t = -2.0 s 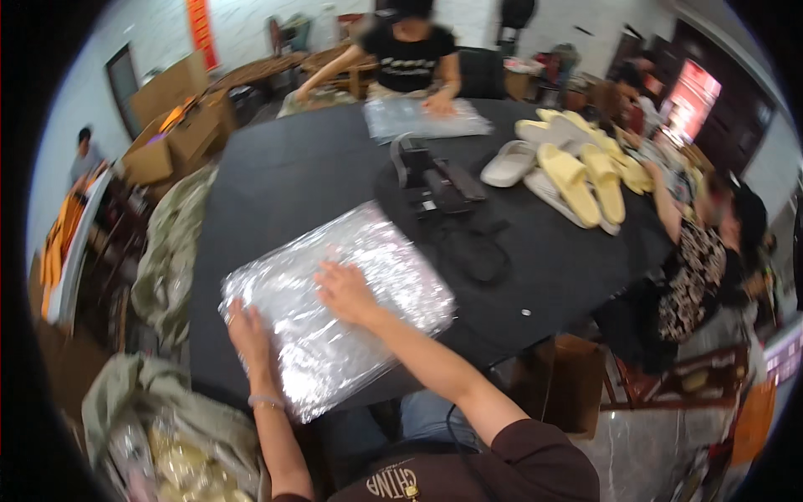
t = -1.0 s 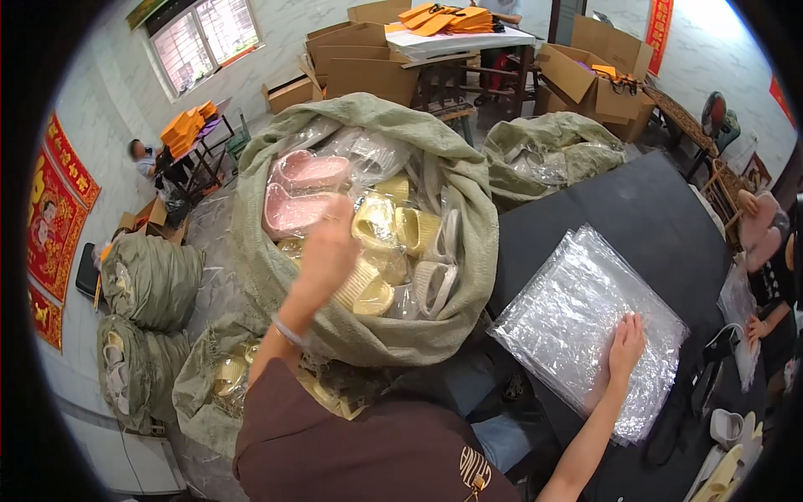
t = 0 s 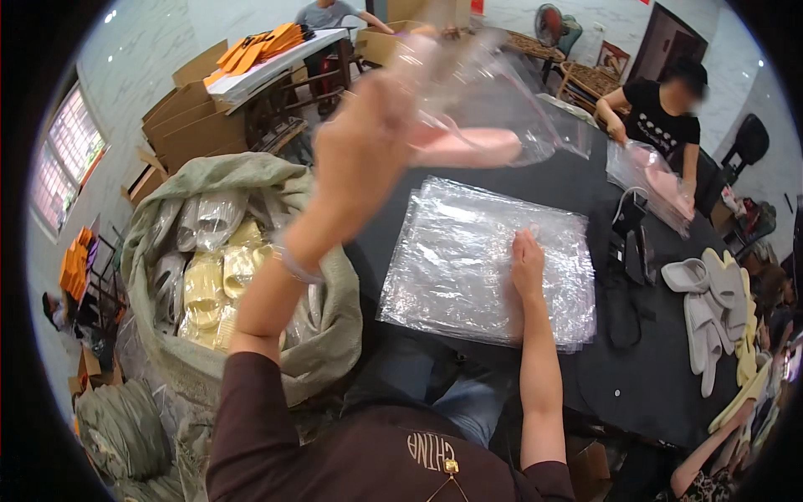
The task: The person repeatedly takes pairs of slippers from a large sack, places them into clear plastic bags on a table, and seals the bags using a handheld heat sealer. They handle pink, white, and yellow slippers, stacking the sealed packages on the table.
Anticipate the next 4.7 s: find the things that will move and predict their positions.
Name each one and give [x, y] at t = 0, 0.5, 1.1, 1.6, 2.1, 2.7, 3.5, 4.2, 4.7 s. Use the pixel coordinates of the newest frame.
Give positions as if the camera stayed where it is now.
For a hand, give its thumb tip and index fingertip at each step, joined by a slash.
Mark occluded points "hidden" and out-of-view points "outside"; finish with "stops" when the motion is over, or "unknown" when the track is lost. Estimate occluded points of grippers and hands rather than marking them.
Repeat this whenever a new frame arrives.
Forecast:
pair of pink slippers: [452, 119] [498, 256] [490, 257] [489, 254] [492, 260] [491, 254] [502, 260] stops
clear plastic bag: [477, 107] [507, 260] [497, 262] [495, 260] [497, 264] [499, 261] [513, 270] stops
left hand: [399, 124]/[389, 107] [458, 256]/[464, 236] [417, 269]/[407, 273] [422, 281]/[413, 291] [416, 267]/[401, 243] [438, 182]/[430, 183] outside outside [458, 229]/[458, 207]
right hand: [519, 241]/[518, 232] [612, 241]/[601, 236] [575, 245]/[577, 256] [584, 239]/[587, 244] [582, 241]/[593, 235] [586, 251]/[597, 243] outside/[744, 431] unknown

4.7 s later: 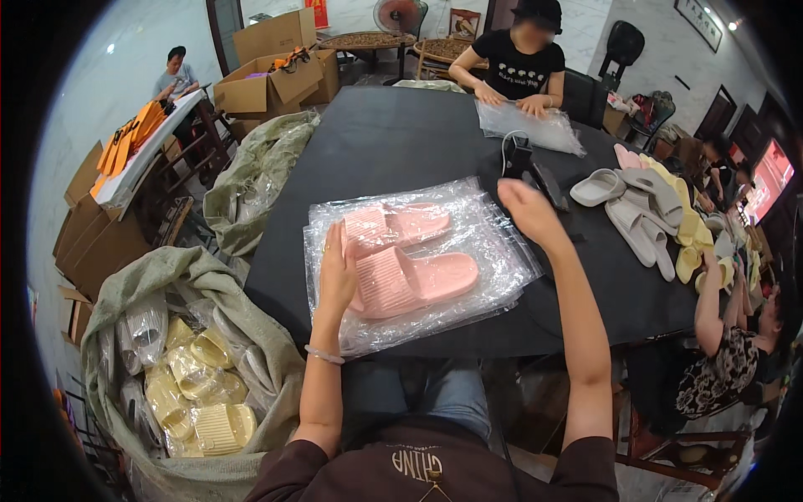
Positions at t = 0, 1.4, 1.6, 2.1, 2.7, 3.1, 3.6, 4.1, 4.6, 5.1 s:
pair of pink slippers: [401, 257] [397, 260] [398, 260] [549, 187] [324, 291] [402, 264] [440, 252] [440, 252] [492, 261] [627, 247]
clear plastic bag: [420, 260] [410, 262] [410, 261] [411, 263] [418, 241] [412, 264] stops
right hand: [503, 191]/[501, 191] [435, 268]/[419, 246] [413, 264]/[403, 254] [553, 188]/[554, 187] [330, 270]/[335, 272] [401, 255]/[406, 254] [439, 238]/[447, 236] [438, 239]/[446, 236] [488, 239]/[495, 240] [631, 208]/[635, 213]

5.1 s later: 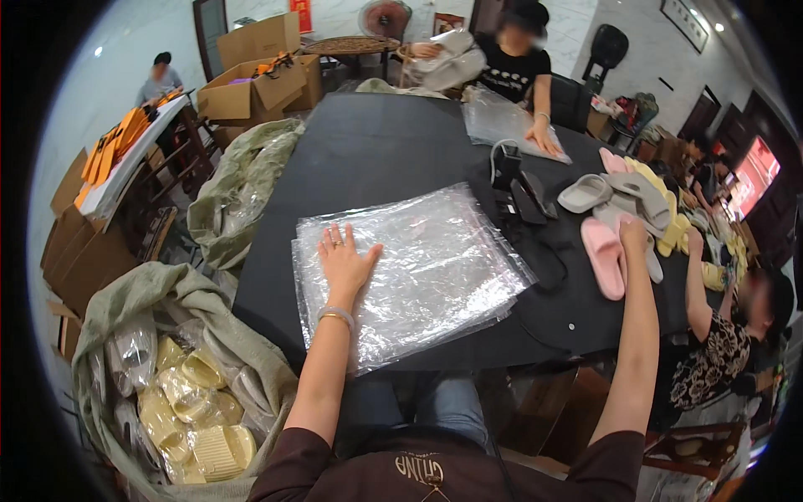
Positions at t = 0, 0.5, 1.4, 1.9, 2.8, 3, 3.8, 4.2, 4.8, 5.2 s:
pair of light grey slippers: [242, 383] [242, 383] [242, 383] [242, 401] [207, 366] [188, 375] [402, 188] [406, 292] stops
clear plastic bag: [242, 385] [242, 385] [242, 385] [243, 403] [204, 364] [184, 372] [414, 184] [414, 290] [406, 288] [405, 287]
right hand: [619, 213]/[623, 218] [389, 221]/[387, 214] [387, 236]/[384, 229] [386, 238]/[384, 231] unknown

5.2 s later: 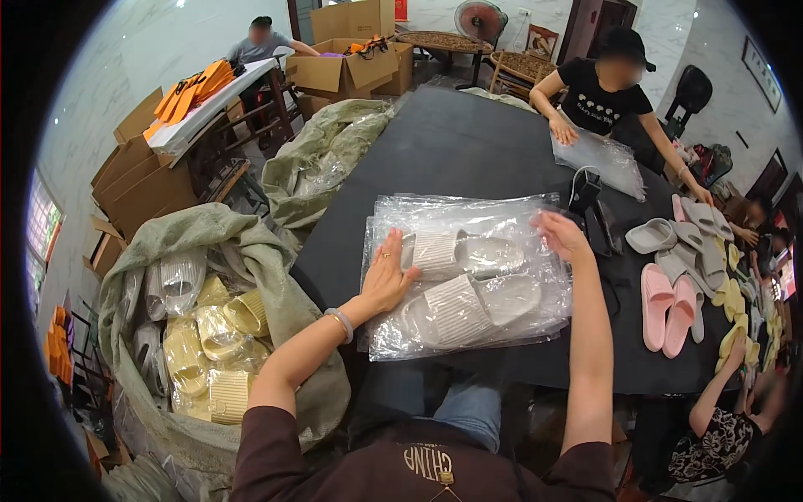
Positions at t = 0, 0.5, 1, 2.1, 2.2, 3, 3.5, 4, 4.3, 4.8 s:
pair of light grey slippers: [467, 289] [459, 288] [583, 258] [477, 274] [485, 271] [686, 259] [670, 279] stops
left hand: [418, 268]/[397, 232] [418, 270]/[399, 237] [428, 280]/[413, 245] [411, 271]/[400, 243] [412, 271]/[400, 243] [420, 278]/[408, 245] [423, 279]/[408, 245] [429, 277]/[414, 243] [404, 258]/[391, 231] [196, 302]/[165, 287]
right hand: [547, 214]/[538, 216] [486, 284]/[476, 262] [577, 260]/[569, 245] [474, 259]/[480, 254] [482, 256]/[488, 253] [688, 253]/[692, 249] [581, 238]/[581, 232] [460, 265]/[465, 259] [451, 260]/[451, 249] [454, 259]/[455, 249]

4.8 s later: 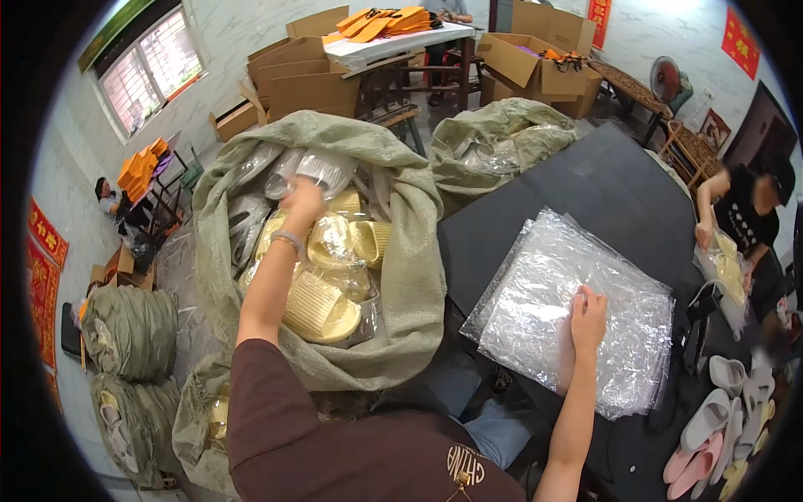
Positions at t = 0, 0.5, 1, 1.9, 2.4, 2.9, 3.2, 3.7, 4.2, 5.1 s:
pair of light grey slippers: [310, 173] [313, 156] [507, 138] [587, 319] [588, 321] [593, 323] [580, 318] [676, 357] [636, 290] [604, 332]
clear plastic bag: [312, 173] [316, 157] [538, 150] [586, 328] [587, 327] [592, 332] [585, 322] [583, 320] [542, 315] [585, 325]
left hand: [323, 203]/[299, 173] [305, 170]/[302, 169] [339, 141]/[349, 109] [509, 297]/[536, 279] [539, 275]/[544, 251] [545, 281]/[544, 251] [542, 293]/[544, 264] [544, 303]/[541, 268] [550, 289]/[553, 264] [550, 291]/[545, 260]
right hand: [579, 299]/[584, 290] [576, 298]/[581, 290] [579, 294]/[580, 289] [668, 325]/[659, 340] [624, 328]/[624, 338] [652, 359]/[654, 343] [600, 337]/[603, 304] [678, 356]/[675, 342] [669, 301]/[665, 301] [609, 314]/[614, 319]

